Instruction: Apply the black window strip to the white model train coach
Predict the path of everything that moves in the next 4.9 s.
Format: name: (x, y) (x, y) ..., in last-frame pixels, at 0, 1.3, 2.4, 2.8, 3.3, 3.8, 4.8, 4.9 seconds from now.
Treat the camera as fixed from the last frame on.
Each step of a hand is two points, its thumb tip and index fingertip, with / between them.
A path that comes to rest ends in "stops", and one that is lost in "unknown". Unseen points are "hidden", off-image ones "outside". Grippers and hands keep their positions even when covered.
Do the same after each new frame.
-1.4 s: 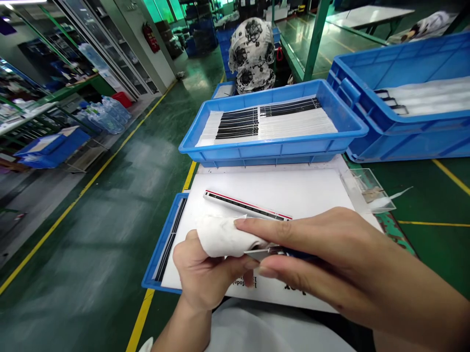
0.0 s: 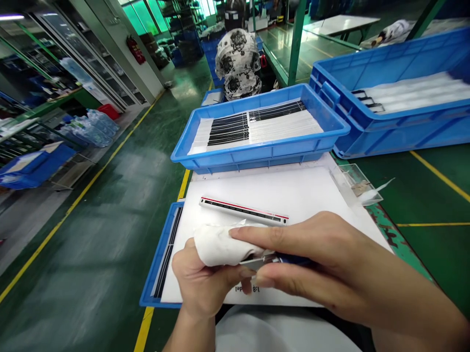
white cloth: (220, 245) (206, 248) (207, 250) (207, 252) (209, 251) (206, 251) stops
blue utility knife: (283, 259) (262, 260) (264, 262) (263, 263) (262, 263) (258, 263) (258, 261) (260, 258)
left hand: (268, 269)/(256, 252) (248, 279)/(236, 253) (250, 278)/(240, 261) (249, 291)/(241, 266) (245, 288)/(238, 260) (241, 286)/(235, 261) (244, 281)/(233, 270) (243, 277)/(230, 268)
right hand: (254, 277)/(229, 255) (238, 277)/(211, 248) (237, 271)/(208, 250) (237, 279)/(209, 249) (236, 278)/(210, 248) (234, 277)/(208, 248) (237, 269)/(214, 251) (234, 264)/(215, 245)

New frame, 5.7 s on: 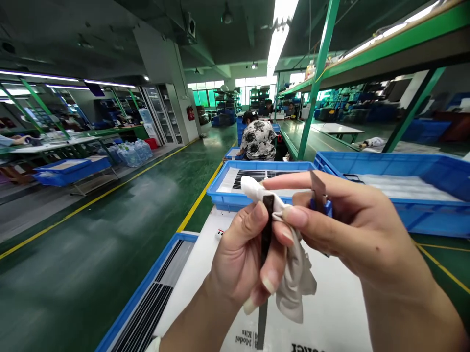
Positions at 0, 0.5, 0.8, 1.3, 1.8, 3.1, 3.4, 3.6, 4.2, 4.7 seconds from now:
black window strip: (265, 256) (262, 267) (256, 257) (270, 253) (273, 254) (269, 253) (256, 254) (263, 267) (263, 260) (267, 283)
white cloth: (292, 256) (295, 267) (288, 266) (301, 269) (305, 271) (295, 264) (255, 237) (257, 251) (260, 246) (270, 259)
blue utility knife: (322, 203) (344, 201) (336, 197) (350, 200) (354, 201) (334, 200) (324, 263) (319, 267) (310, 253) (300, 254)
left hand: (263, 209)/(288, 240) (261, 207)/(291, 248) (256, 201)/(284, 237) (270, 202)/(297, 243) (274, 199)/(295, 242) (268, 202)/(301, 243) (280, 247)/(276, 239) (284, 267)/(280, 258) (286, 257)/(277, 257) (272, 259)/(279, 283)
right hand: (278, 208)/(266, 184) (279, 203)/(275, 197) (275, 202)/(268, 186) (290, 197)/(282, 182) (293, 200)/(291, 180) (283, 205)/(272, 186) (282, 254)/(286, 237) (276, 267)/(280, 253) (275, 255)/(277, 252) (279, 261)/(275, 261)

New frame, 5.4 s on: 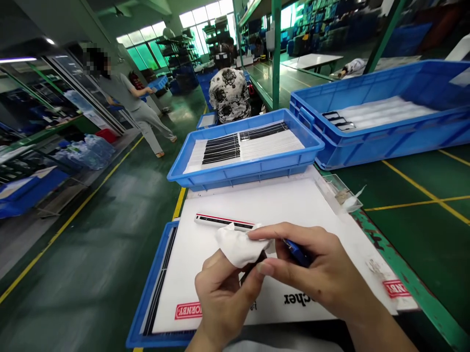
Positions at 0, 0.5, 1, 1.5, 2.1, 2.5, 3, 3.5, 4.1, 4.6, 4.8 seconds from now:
black window strip: (250, 267) (246, 276) (232, 288) (235, 290) (239, 296) (236, 301) (239, 297) (241, 294) (240, 294) (218, 311) (208, 318)
white cloth: (241, 245) (239, 253) (229, 261) (226, 262) (221, 268) (220, 272) (220, 269) (222, 265) (221, 266) (230, 260) (243, 273)
blue utility knife: (295, 251) (297, 271) (279, 286) (275, 287) (271, 291) (270, 296) (268, 292) (270, 289) (266, 289) (276, 272) (282, 272)
left hand: (268, 263)/(266, 255) (265, 281)/(261, 269) (256, 296)/(257, 278) (250, 296)/(254, 282) (250, 305)/(245, 280) (247, 314)/(240, 282) (243, 308)/(243, 286) (246, 309)/(241, 284) (243, 302)/(243, 287) (223, 275)/(234, 278) (209, 253)/(229, 286)
right hand: (255, 261)/(248, 241) (274, 280)/(249, 244) (258, 294)/(238, 267) (254, 298)/(234, 271) (251, 299)/(227, 275) (251, 310)/(228, 279) (249, 306)/(223, 271) (249, 304)/(227, 266) (247, 301)/(224, 264) (244, 278)/(227, 249) (232, 272)/(225, 236)

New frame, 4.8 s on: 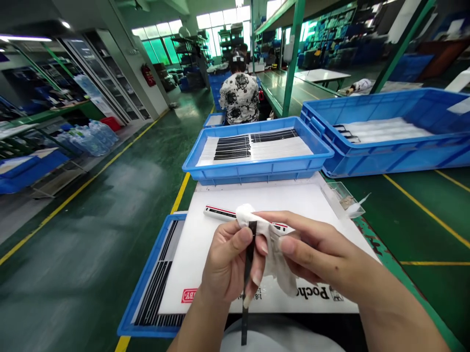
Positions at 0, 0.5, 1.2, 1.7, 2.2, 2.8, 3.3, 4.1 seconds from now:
black window strip: (248, 276) (250, 286) (258, 250) (236, 307) (238, 301) hidden hidden hidden
white cloth: (275, 244) (287, 251) (223, 235) (282, 297) (288, 267) hidden hidden hidden
blue utility knife: (313, 242) (364, 223) hidden (309, 211) hidden hidden hidden hidden
left hand: (246, 226)/(263, 254) (246, 206)/(261, 247) (274, 254)/(277, 246) (243, 230)/(278, 266) (238, 201)/(276, 244) unknown
right hand: (271, 238)/(250, 218) (336, 224)/(300, 167) (266, 233)/(257, 240) (250, 232)/(251, 230) (268, 198)/(258, 185) unknown

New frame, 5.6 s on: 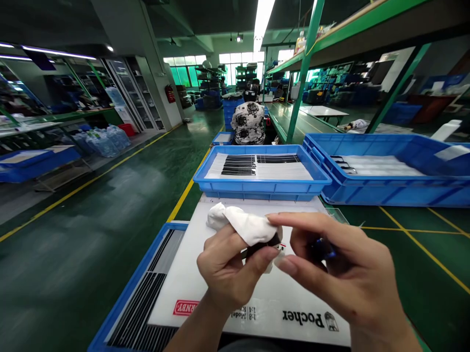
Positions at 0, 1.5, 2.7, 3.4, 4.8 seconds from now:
black window strip: (257, 248) (277, 263) (269, 260) (268, 261) hidden
white cloth: (245, 225) (264, 238) (262, 238) (261, 239) (258, 240)
blue utility knife: (323, 250) (311, 269) (306, 267) (305, 267) (301, 267)
left hand: (279, 253)/(276, 232) (288, 274)/(290, 250) (282, 272)/(284, 249) (280, 271)/(282, 250) (274, 272)/(277, 252)
right hand: (272, 260)/(269, 224) (291, 274)/(268, 238) (286, 271)/(265, 239) (285, 267)/(264, 241) (283, 268)/(261, 243)

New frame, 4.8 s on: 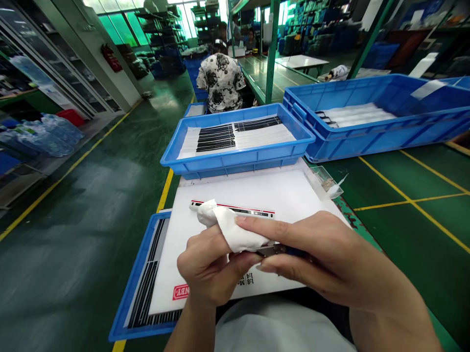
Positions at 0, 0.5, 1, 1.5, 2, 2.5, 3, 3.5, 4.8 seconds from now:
white cloth: (232, 227) (231, 229) (256, 228) (291, 268) hidden hidden hidden hidden hidden
blue utility knife: (286, 250) (285, 250) (288, 235) (337, 263) hidden hidden hidden hidden hidden
left hand: (256, 259)/(256, 239) (257, 258)/(258, 241) (249, 242)/(260, 240) (251, 196)/(276, 237) unknown
right hand: (264, 258)/(238, 228) (262, 259)/(234, 230) (258, 243)/(233, 210) (303, 210)/(231, 194) unknown

